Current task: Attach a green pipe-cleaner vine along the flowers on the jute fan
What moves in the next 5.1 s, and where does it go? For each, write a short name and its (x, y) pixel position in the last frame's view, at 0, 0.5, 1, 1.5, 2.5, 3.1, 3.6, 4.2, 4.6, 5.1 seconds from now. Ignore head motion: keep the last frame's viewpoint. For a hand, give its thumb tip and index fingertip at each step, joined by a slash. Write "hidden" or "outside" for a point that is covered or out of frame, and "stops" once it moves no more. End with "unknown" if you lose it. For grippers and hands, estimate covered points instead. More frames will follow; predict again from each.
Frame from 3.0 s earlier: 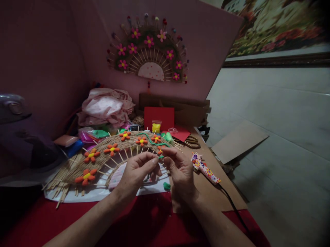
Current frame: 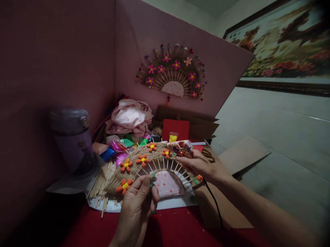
floral-patterned hot glue gun: (181, 149) (174, 148) (168, 154) (166, 154) (165, 153) (156, 150) (156, 150) (159, 152) (164, 152) (165, 153)
right hand: (180, 160)/(182, 160) (171, 155)/(173, 158) (163, 162)/(171, 167) (162, 163)/(169, 167) (160, 162)/(169, 166) (152, 156)/(161, 160) (151, 158)/(162, 160) (155, 159)/(163, 162) (159, 161)/(169, 164) (160, 162)/(171, 166)

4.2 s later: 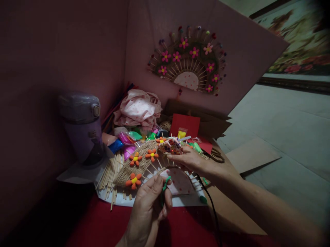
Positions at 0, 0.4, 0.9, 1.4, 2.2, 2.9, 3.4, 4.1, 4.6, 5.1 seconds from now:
floral-patterned hot glue gun: (171, 148) (177, 149) (178, 149) (172, 147) (169, 140) (166, 140) (162, 140) (159, 142) (157, 146) (156, 147)
right hand: (167, 155)/(175, 159) (171, 158)/(181, 161) (172, 158)/(184, 164) (166, 154)/(175, 157) (163, 150)/(167, 151) (162, 150)/(166, 153) (157, 149)/(161, 153) (154, 151)/(160, 154) (154, 154)/(161, 156) (152, 156)/(161, 160)

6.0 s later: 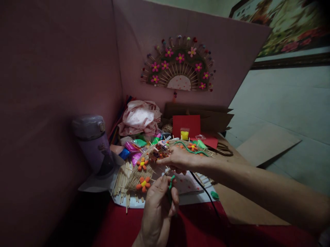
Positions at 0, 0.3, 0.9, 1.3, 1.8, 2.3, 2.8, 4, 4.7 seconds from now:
floral-patterned hot glue gun: (159, 152) (160, 154) (162, 158) (163, 161) (163, 163) (162, 166) (163, 166) (245, 168) (308, 179)
green pipe-cleaner vine: (170, 187) (170, 187) (171, 187) (172, 188) (174, 190) (177, 193) (179, 194) (180, 191) (189, 179)
left hand: (168, 176)/(174, 180) (169, 175)/(174, 180) (170, 177)/(175, 182) (171, 177)/(175, 181) (173, 177)/(179, 184) (176, 181)/(182, 189) (176, 182)/(183, 190) (177, 178)/(181, 183) (195, 169)/(190, 171)
right hand: (158, 163)/(167, 165) (157, 164)/(167, 166) (159, 169)/(168, 172) (160, 172)/(167, 173) (160, 173)/(170, 178) (159, 176)/(171, 179) (159, 175)/(173, 180) (242, 172)/(238, 164) (225, 171)/(215, 165)

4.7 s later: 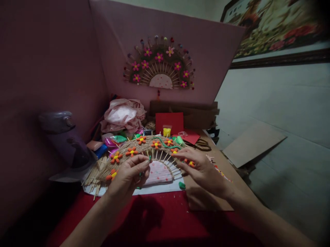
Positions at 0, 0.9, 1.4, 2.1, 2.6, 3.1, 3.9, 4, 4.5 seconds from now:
green pipe-cleaner vine: (144, 169) (153, 156) (153, 161) (149, 152) (147, 144) stops
left hand: (150, 160)/(149, 163) (155, 150)/(156, 150) (157, 153)/(160, 149) (152, 157)/(152, 161) (144, 147)/(145, 148) stops
right hand: (179, 162)/(172, 157) (157, 153)/(154, 153) (158, 150)/(155, 151) (156, 149)/(152, 146) (153, 140)/(151, 140) (151, 140)/(149, 140) (157, 141)/(149, 141) stops

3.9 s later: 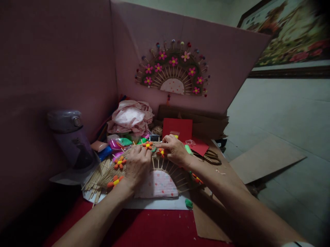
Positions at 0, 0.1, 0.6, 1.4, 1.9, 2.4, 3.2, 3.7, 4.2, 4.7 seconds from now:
green pipe-cleaner vine: (154, 150) (154, 150) (154, 150) (153, 152) (154, 150) (154, 150) (150, 154) (148, 153) stops
right hand: (164, 149)/(155, 148) (162, 151)/(155, 149) (163, 151)/(156, 147) (163, 153)/(155, 152) (161, 153)/(154, 153) (161, 154)/(154, 154) (163, 155)/(153, 154) (156, 158)/(149, 154) (155, 158)/(150, 155) (153, 158)/(149, 153)

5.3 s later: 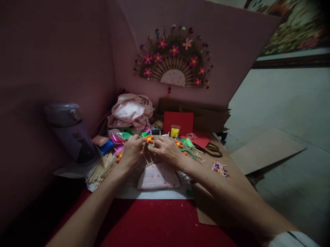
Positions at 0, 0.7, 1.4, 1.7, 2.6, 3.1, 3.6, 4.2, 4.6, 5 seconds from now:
green pipe-cleaner vine: (145, 144) (144, 144) (143, 144) (143, 144) (143, 144) (143, 144) (142, 143) (137, 144) stops
left hand: (143, 146)/(148, 142) (142, 145)/(144, 142) (141, 143)/(142, 144) (141, 143)/(142, 143) (142, 143)/(143, 144) (141, 143)/(143, 144) (140, 143)/(145, 140) (133, 142)/(132, 144) (135, 144)/(135, 147) (131, 143)/(132, 145)
right hand: (153, 151)/(149, 148) (152, 151)/(147, 147) (152, 152)/(146, 148) (155, 154)/(146, 148) (153, 151)/(145, 146) (154, 149)/(145, 146) (152, 149)/(145, 145) (149, 148)/(142, 144) stops

